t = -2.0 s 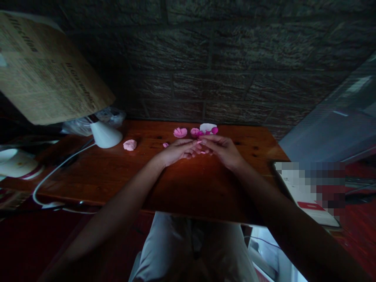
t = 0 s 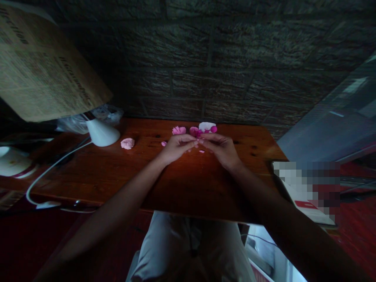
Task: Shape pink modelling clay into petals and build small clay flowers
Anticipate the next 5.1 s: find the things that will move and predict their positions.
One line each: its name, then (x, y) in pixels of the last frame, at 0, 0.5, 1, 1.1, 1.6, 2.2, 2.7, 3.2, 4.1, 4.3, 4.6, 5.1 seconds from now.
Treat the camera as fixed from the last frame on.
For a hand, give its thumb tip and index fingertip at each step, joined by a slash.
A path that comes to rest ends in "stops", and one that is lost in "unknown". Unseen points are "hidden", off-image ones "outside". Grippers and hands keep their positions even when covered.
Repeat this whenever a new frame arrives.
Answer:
right hand: (199, 141)/(199, 137) (200, 140)/(199, 136) (199, 141)/(197, 139) (199, 141)/(198, 139) stops

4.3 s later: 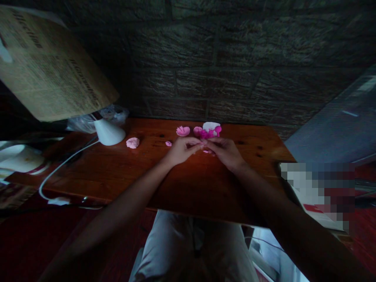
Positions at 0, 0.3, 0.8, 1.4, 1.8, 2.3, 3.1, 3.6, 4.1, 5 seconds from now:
right hand: (202, 142)/(201, 146) (203, 143)/(200, 143) (205, 140)/(202, 143) (206, 139)/(203, 144) (206, 138)/(203, 144) (205, 141)/(202, 138) (206, 140)/(202, 143) (205, 141)/(201, 142) stops

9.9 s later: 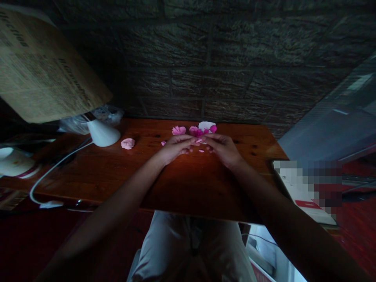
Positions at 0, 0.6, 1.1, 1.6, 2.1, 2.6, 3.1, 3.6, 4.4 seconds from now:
small elongated pink clay petal: (199, 141) (197, 141) (194, 156) (193, 158) (192, 157) (196, 141) (196, 141) (196, 141) (195, 154)
tiny pink clay piece: (201, 151) (201, 151) (201, 150) (199, 143) (191, 144) (194, 140) (194, 141) (194, 140) (189, 148)
left hand: (197, 140)/(198, 140) (195, 145)/(196, 142) (193, 158)/(193, 155) (196, 146)/(198, 145) (191, 143)/(191, 143) (194, 139)/(195, 140) (196, 139)/(196, 140) (195, 140)/(195, 140) (188, 151)/(188, 151)
right hand: (200, 138)/(199, 138) (199, 143)/(197, 142) (202, 151)/(197, 152) (197, 146)/(198, 141) (193, 159)/(192, 160) (198, 145)/(195, 143) (197, 144)/(195, 142) (197, 144)/(195, 142) (197, 155)/(194, 155)

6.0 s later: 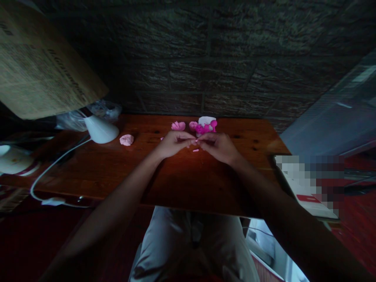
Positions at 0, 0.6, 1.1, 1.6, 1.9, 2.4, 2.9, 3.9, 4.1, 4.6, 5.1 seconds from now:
tiny pink clay piece: (196, 140) (195, 142) (202, 146) stops
left hand: (196, 143)/(198, 143) (192, 141)/(192, 142) (191, 132)/(189, 131) (195, 136)/(194, 131) (198, 141)/(197, 134) (200, 144)/(194, 139) (200, 145)/(200, 137) (197, 143)/(196, 138) (197, 155)/(195, 149) (196, 151)/(198, 152) (196, 146)/(199, 146)
right hand: (199, 143)/(195, 144) (196, 145)/(193, 147) (204, 145)/(201, 149) (202, 140)/(198, 143) (199, 140)/(196, 143) (195, 138)/(194, 139) (197, 142)/(198, 137) (202, 140)/(202, 134) (203, 137)/(203, 132) (201, 137)/(200, 136) (202, 135)/(201, 132)

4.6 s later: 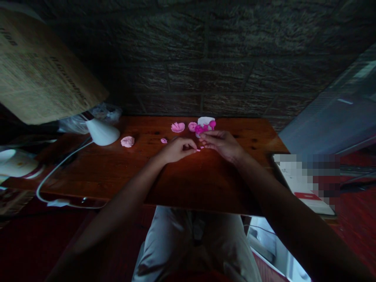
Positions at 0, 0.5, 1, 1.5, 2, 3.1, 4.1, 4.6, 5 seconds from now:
small elongated pink clay petal: (198, 150) (196, 145) (195, 141) (194, 140) stops
left hand: (196, 151)/(197, 151) (196, 146)/(199, 146) (194, 143)/(197, 143) (194, 142)/(197, 142) (192, 138)/(195, 133) (193, 140)/(196, 140) stops

